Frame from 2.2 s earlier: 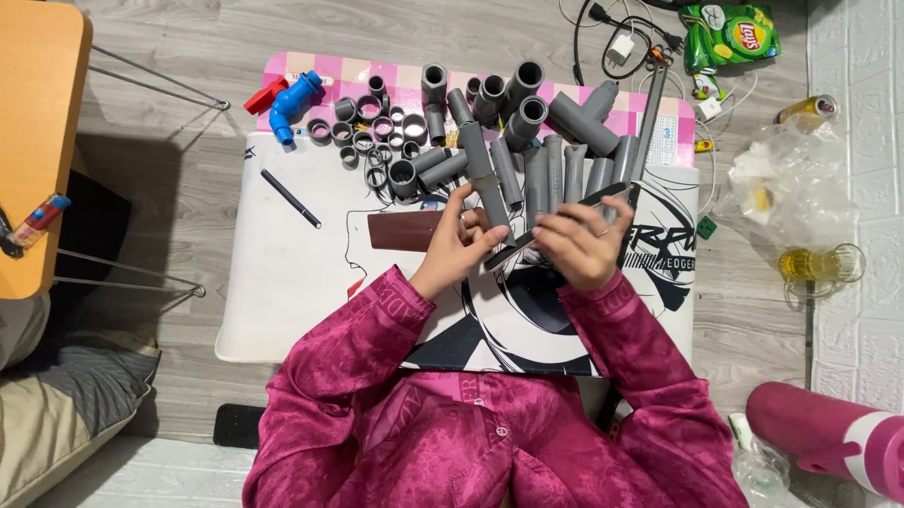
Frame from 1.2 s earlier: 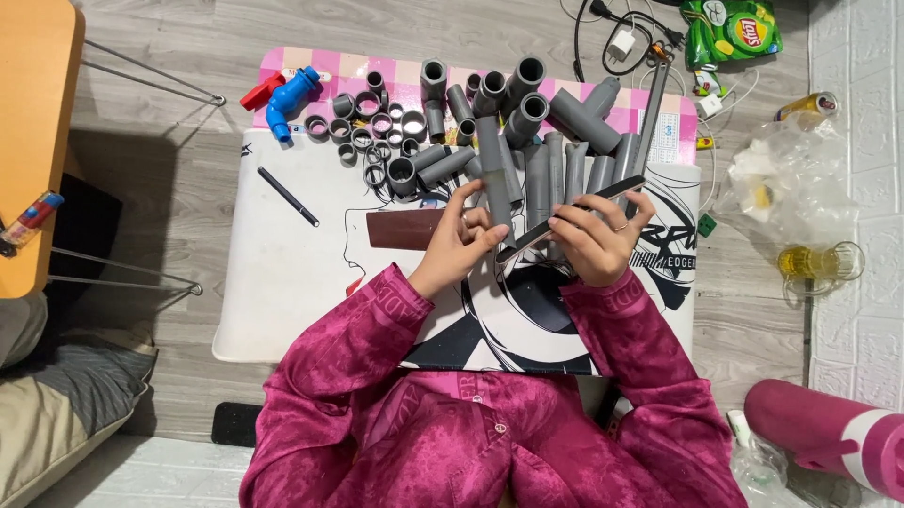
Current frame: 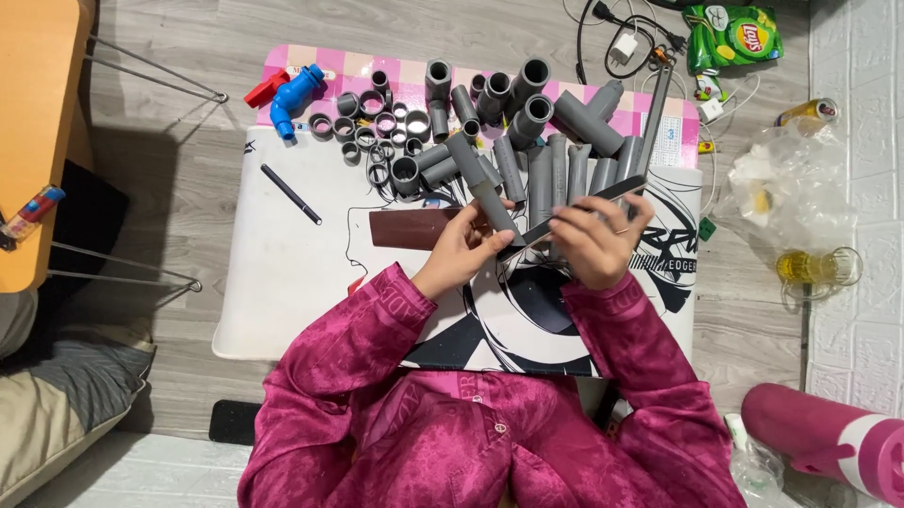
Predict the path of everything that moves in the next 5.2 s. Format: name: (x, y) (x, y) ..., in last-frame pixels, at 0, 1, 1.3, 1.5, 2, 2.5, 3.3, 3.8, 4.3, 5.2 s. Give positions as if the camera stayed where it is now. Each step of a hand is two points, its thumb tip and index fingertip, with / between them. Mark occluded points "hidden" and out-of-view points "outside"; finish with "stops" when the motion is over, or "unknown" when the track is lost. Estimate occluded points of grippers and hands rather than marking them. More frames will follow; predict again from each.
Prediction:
gray PVC pipe: (482, 188) (467, 174) (468, 176) (481, 179) (477, 180) (462, 183) (454, 192) (456, 197) (458, 201) (444, 205)
long black nail file: (571, 216) (622, 204) (587, 212) (587, 212) (584, 214) stops
left hand: (510, 235)/(509, 202) (493, 213)/(492, 184) (492, 216)/(492, 184) (499, 222)/(498, 191) (496, 221)/(496, 185) (490, 213)/(489, 176) (490, 216)/(490, 192) (495, 221)/(497, 197) (495, 220)/(498, 198) (481, 209)/(489, 191)
right hand: (545, 225)/(549, 221) (600, 197)/(611, 195) (573, 212)/(582, 206) (573, 213)/(581, 207) (570, 216)/(578, 211) (569, 217)/(576, 212) (565, 219)/(571, 213) stops

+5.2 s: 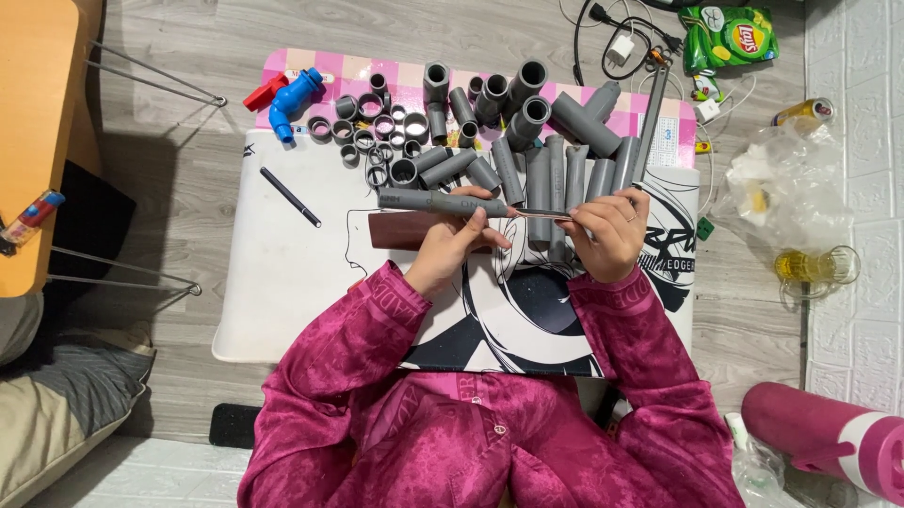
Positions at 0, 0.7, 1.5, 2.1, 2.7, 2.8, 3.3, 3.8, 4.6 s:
gray PVC pipe: (442, 203) (453, 210) (474, 220) (474, 218) (473, 211) stops
long black nail file: (578, 214) (576, 232) (537, 274) (541, 272) (539, 277) (541, 277) (544, 285) stops
left hand: (479, 206)/(487, 189) (496, 217)/(502, 205) (508, 249)/(516, 238) (503, 248)/(513, 244) (510, 247)/(513, 252) (510, 239)/(509, 263) (502, 232)/(516, 236) stops
right hand: (560, 217)/(567, 211) (576, 236)/(574, 227) (517, 264)/(517, 255) (523, 259)/(527, 253) (517, 261)/(524, 256) (518, 259)/(525, 256) (530, 264)/(521, 259) stops

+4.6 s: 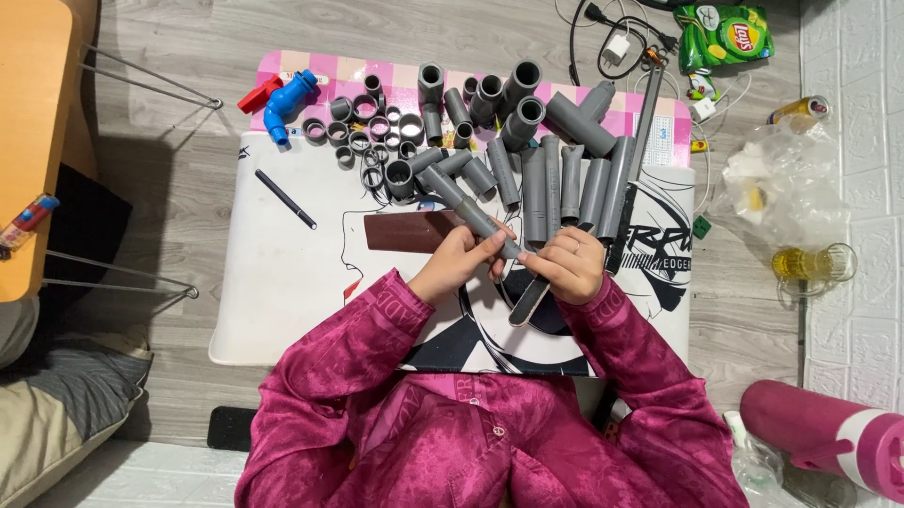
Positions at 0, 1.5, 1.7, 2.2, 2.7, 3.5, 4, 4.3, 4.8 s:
gray PVC pipe: (468, 210) (467, 210) (466, 210) (468, 210) (470, 210) (473, 210) (471, 208) (470, 208) (450, 198)
left hand: (501, 231)/(513, 235) (500, 234)/(511, 238) (500, 233)/(511, 238) (500, 233)/(511, 239) (502, 234)/(512, 241) (503, 237)/(509, 246) (501, 236)/(508, 243) (500, 234)/(505, 243) (483, 221)/(483, 216)
right hand: (527, 263)/(521, 257) (525, 261)/(519, 256) (526, 260)/(520, 256) (525, 262)/(521, 259) (524, 258)/(518, 264) (520, 262)/(519, 269) (520, 254)/(512, 264) (519, 261)/(516, 262) (515, 282)/(528, 247)

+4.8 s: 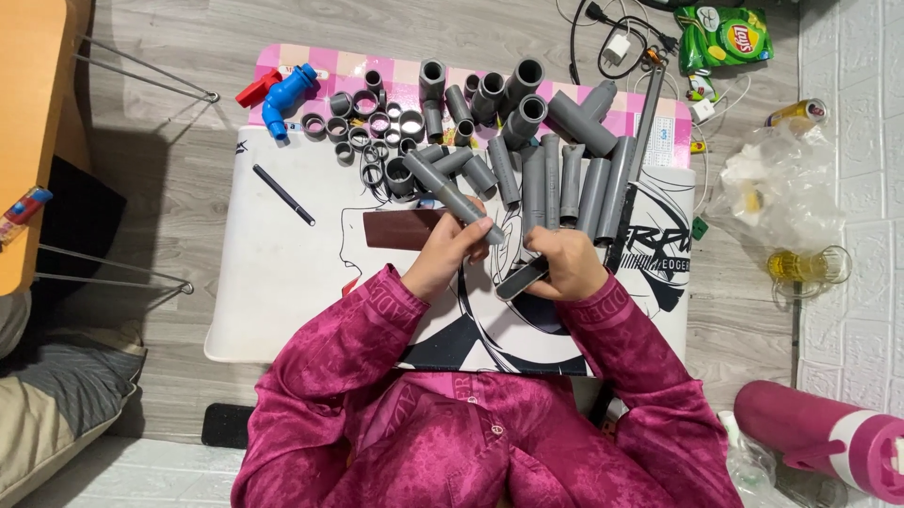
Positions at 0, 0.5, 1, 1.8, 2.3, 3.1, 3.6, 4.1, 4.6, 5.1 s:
gray PVC pipe: (452, 196) (459, 211) (471, 210) (472, 207) stops
long black nail file: (538, 268) (527, 255) (542, 244) (566, 216) (550, 229) (573, 216) (571, 226) (595, 216) (566, 230) (591, 218)
left hand: (485, 220)/(485, 215) (495, 231)/(502, 215) (504, 234)/(486, 187) (505, 240)/(483, 200) (501, 235)/(485, 195) (501, 234)/(482, 195) stops
right hand: (517, 282)/(530, 246) (528, 265)/(529, 253) (518, 251)/(520, 248) (549, 222)/(550, 223) (533, 239)/(529, 246) (543, 236)/(539, 236) (537, 238)/(531, 239) (543, 233)/(564, 247) (528, 247)/(545, 261) (542, 238)/(568, 258)

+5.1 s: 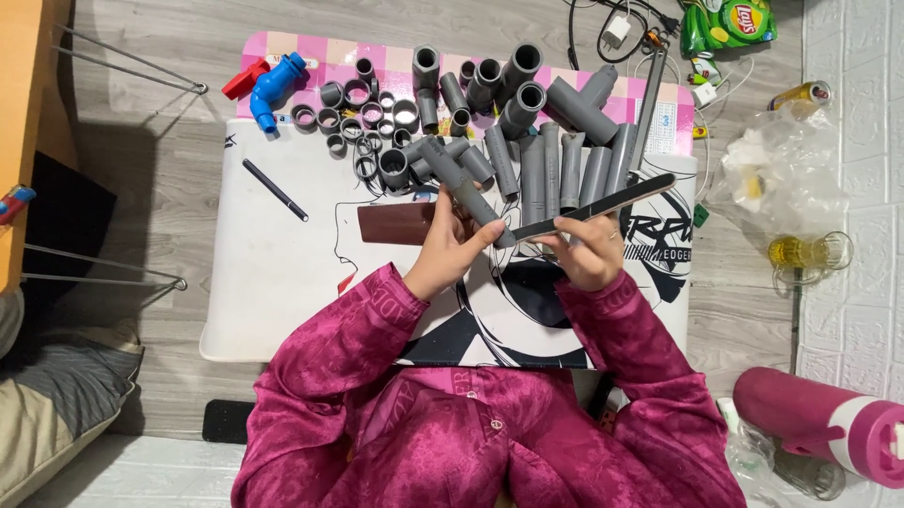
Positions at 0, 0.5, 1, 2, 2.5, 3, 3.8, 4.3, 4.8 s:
gray PVC pipe: (466, 193) (464, 190) (470, 190) (478, 186) (474, 187) (471, 203) (468, 203) (451, 203) (460, 210)
long black nail file: (590, 209) (558, 225) (625, 198) (587, 207) (566, 211) (547, 217) (576, 208) (558, 205) (591, 201)
left hand: (496, 221)/(475, 182) (497, 217)/(475, 180) (497, 223)/(479, 183) (495, 220)/(495, 172) (496, 219)/(489, 173) (503, 228)/(501, 202) (503, 226)/(493, 202) (495, 224)/(472, 201) (501, 226)/(483, 207)
right hand: (541, 230)/(567, 250) (521, 246)/(542, 262) (579, 212)/(607, 229) (567, 243)/(571, 223) (531, 251)/(541, 228) (515, 255)/(524, 230) (538, 221)/(554, 209) (526, 221)/(530, 222) (555, 217)/(572, 211)

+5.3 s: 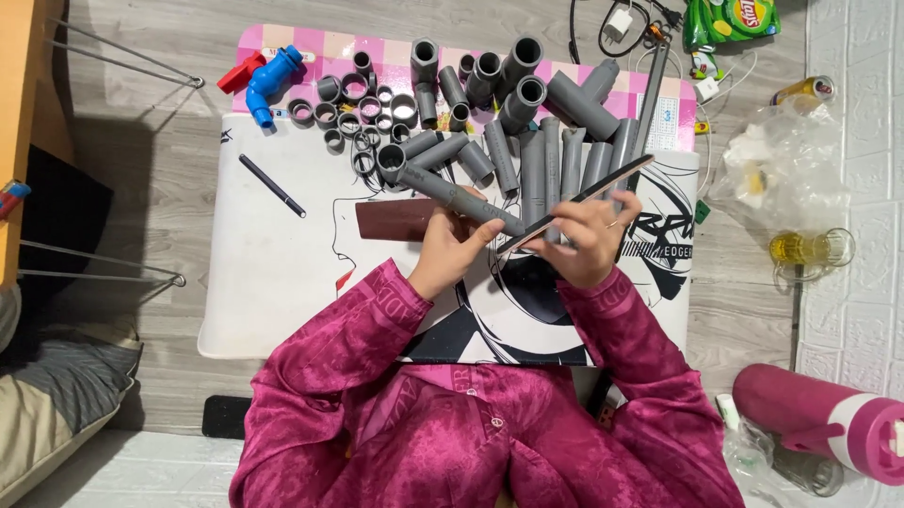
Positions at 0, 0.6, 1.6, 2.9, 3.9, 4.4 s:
gray PVC pipe: (460, 202) (435, 203) (460, 197) (464, 197) (457, 181) (479, 191)
long black nail file: (575, 205) (574, 188) (608, 214) (551, 200) (621, 185) (584, 210)
left hand: (497, 220)/(481, 200) (488, 220)/(462, 201) (491, 210)/(486, 197) (498, 218)/(485, 192) (488, 208)/(475, 166) (502, 221)/(488, 180)
right hand: (523, 240)/(551, 217) (514, 221)/(531, 207) (586, 224)/(584, 221) (522, 245)/(534, 215) (587, 216)/(608, 186) (537, 241)/(543, 233)

